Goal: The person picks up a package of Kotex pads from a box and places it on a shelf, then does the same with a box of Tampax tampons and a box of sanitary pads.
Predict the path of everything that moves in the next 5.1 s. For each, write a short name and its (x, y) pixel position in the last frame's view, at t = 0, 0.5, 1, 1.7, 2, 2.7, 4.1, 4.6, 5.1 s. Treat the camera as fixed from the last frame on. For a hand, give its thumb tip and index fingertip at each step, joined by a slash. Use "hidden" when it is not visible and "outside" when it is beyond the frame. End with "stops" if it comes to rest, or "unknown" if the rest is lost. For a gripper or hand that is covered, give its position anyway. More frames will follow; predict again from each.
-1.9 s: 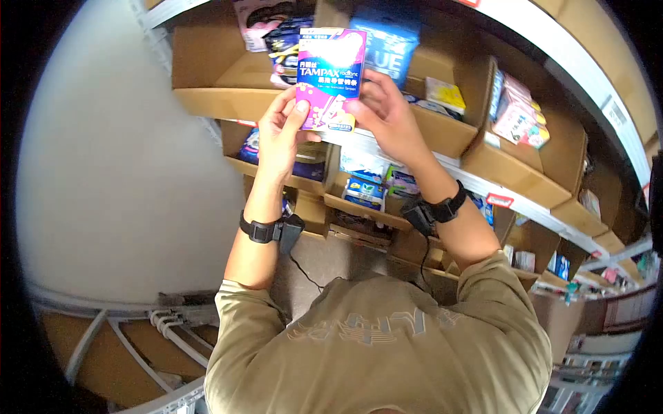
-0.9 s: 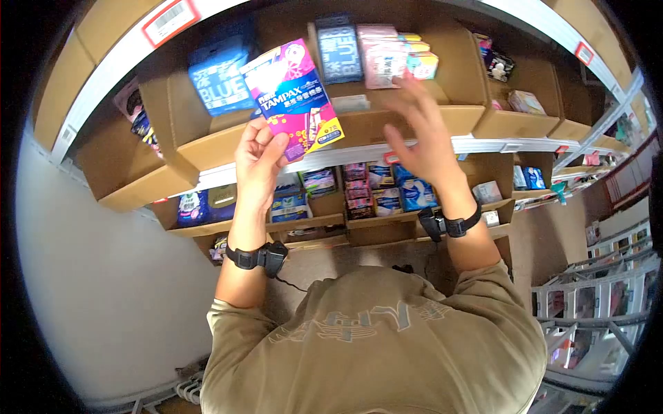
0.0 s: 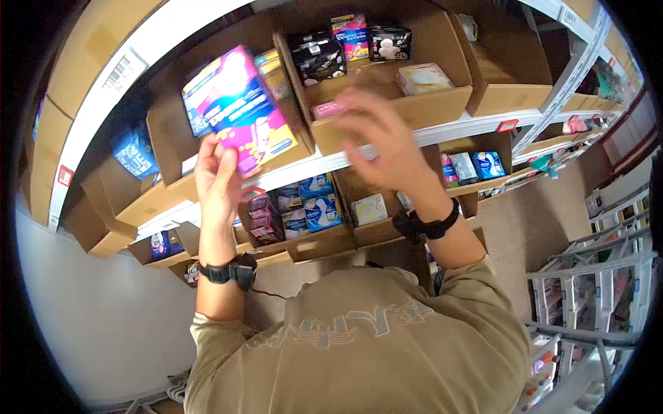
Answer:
pink Tampax box: (239, 112) (296, 87) (296, 88) (295, 91) (275, 104) (250, 178) (229, 170) (220, 175) (230, 170)
pink Tampax box: (350, 37) (350, 37) (350, 37) (353, 36) (374, 42) (306, 153) (282, 138) (260, 139) (276, 142)
left hand: (225, 147)/(227, 127) (278, 117)/(281, 107) (278, 120)/(277, 109) (279, 122)/(277, 109) (247, 135)/(253, 122) (202, 169)/(248, 145) (183, 170)/(225, 138) (173, 181)/(207, 144) (189, 165)/(229, 135)
right hand: (349, 140)/(342, 120) (395, 127)/(397, 98) (384, 104)/(382, 66) (357, 18)/outside (392, 14)/outside (314, 104)/(324, 87) (307, 189)/(321, 112) (266, 203)/(284, 117) (284, 154)/(322, 85)

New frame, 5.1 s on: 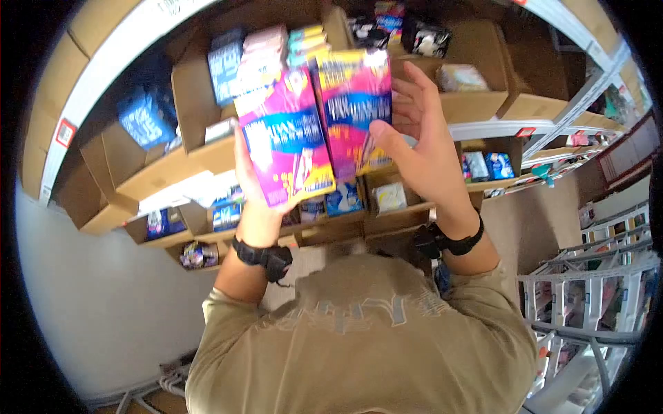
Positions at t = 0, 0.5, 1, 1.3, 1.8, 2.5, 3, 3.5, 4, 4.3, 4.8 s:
pink Tampax box: (284, 137) (345, 111) (395, 56) (441, 59) (418, 33) (404, 19) (408, 26) hidden hidden hidden hidden
pink Tampax box: (355, 112) (432, 134) (401, 127) (393, 130) (402, 120) (397, 119) (391, 113) (427, 28) (413, 25) (404, 27) (400, 35)
left hand: (235, 125)/(286, 98) (306, 89)/(351, 94) (426, 126)/(358, 66) (444, 120)/(377, 47) (435, 112)/(420, 74) (428, 107)/(409, 74) (419, 99)/(400, 74) (449, 74)/(407, 32) (429, 109)/(416, 85) stops
right hand: (371, 124)/(408, 66) (469, 96)/(451, 59) (422, 74)/(421, 49) (458, 56)/(418, 44) unknown

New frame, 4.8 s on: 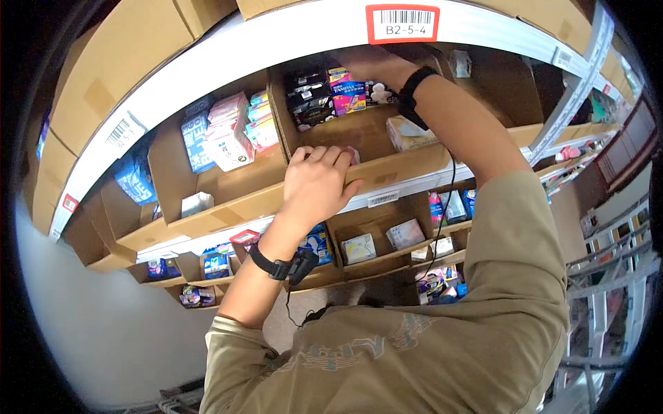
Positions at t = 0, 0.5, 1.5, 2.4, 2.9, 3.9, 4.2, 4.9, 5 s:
pink Tampax box: hidden hidden (479, 331) (466, 294) (485, 271) (545, 248) (540, 274) (562, 238) (524, 278)
blue cloth: hidden (450, 313) (450, 313) (465, 306) (477, 310) (535, 268) (561, 274) (545, 267) (567, 265)
left hand: (359, 180)/(347, 157) (361, 216)/(363, 201) (460, 310)/(461, 306) (470, 290)/(468, 293) (489, 255)/(490, 270) (549, 232)/(549, 245) (548, 265)/(547, 258) (550, 257)/(547, 254) (547, 254)/(544, 251)
right hand: (349, 63)/(340, 50) (413, 173)/(408, 134) (473, 330)/(484, 336) (473, 300)/(487, 301) (491, 311)/(492, 308) (528, 288)/(550, 277) (559, 283)/(573, 279) (535, 294)/(555, 283) (560, 278)/(580, 270)

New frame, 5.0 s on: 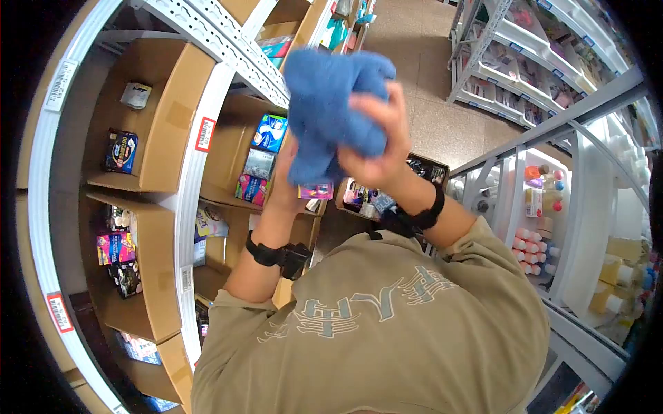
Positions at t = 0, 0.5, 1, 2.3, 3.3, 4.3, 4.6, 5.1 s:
pink Tampax box: (316, 189) (279, 124) (245, 197) outside outside (173, 403) (171, 399) (144, 363)
blue cloth: (334, 112) (325, 139) (399, 174) stops
left hand: (294, 143)/(318, 119) (248, 140)/(280, 111) (245, 217)/(237, 178) outside outside (186, 407)/(173, 410) (185, 403)/(174, 405) (161, 370)/(150, 372)
right hand: (333, 148)/(337, 106) (336, 177)/(331, 149) (326, 190)/(321, 178) outside outside (180, 392)/(165, 393) (183, 386)/(168, 386) (153, 335)/(139, 336)

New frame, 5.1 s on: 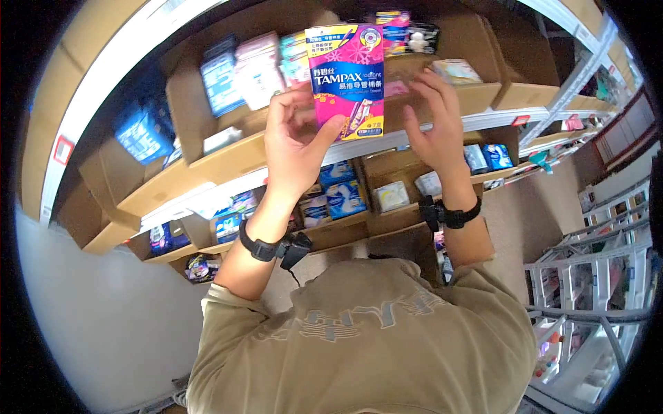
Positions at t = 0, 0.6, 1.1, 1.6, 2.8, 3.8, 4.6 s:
pink Tampax box: (394, 32) (394, 32) (390, 33) (399, 30) (438, 95) (429, 93) (426, 93)
pink Tampax box: (346, 83) (381, 71) (383, 71) (374, 76) (391, 101) (390, 106) (385, 103)
left hand: (338, 117)/(314, 92) (381, 104)/(355, 93) (384, 104)/(357, 96) (378, 108)/(348, 98) (356, 102)/(393, 91) (355, 108)/(382, 93) (353, 108)/(377, 90)
right hand: (410, 105)/(414, 83) (431, 112)/(432, 85) (402, 9)/outside (420, 22)/outside (469, 59)/(469, 74) (445, 138)/(471, 77) (477, 128)/(475, 81)

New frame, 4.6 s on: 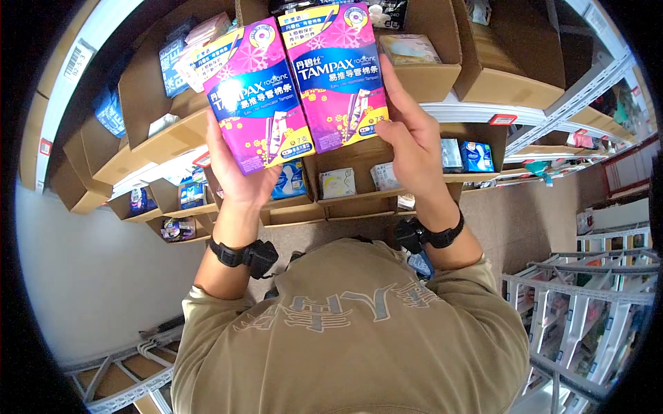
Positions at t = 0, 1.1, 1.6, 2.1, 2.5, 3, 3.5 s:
pink Tampax box: (335, 76) (331, 79) (328, 1) (262, 22) (217, 85) (211, 124) (235, 96)
pink Tampax box: (254, 96) (254, 105) (220, 97) (254, 104) (337, 6) (340, 2) (331, 0)
left hand: (203, 112)/(251, 81) (217, 129)/(247, 100) (210, 115)/(217, 95) (227, 135)/(248, 91) (212, 122)/(201, 106) (216, 156)/(199, 156) (233, 138)/(218, 132)
right hand: (377, 123)/(384, 57) (351, 96)/(377, 52) (340, 1)/outside (280, 40)/outside outside outside outside

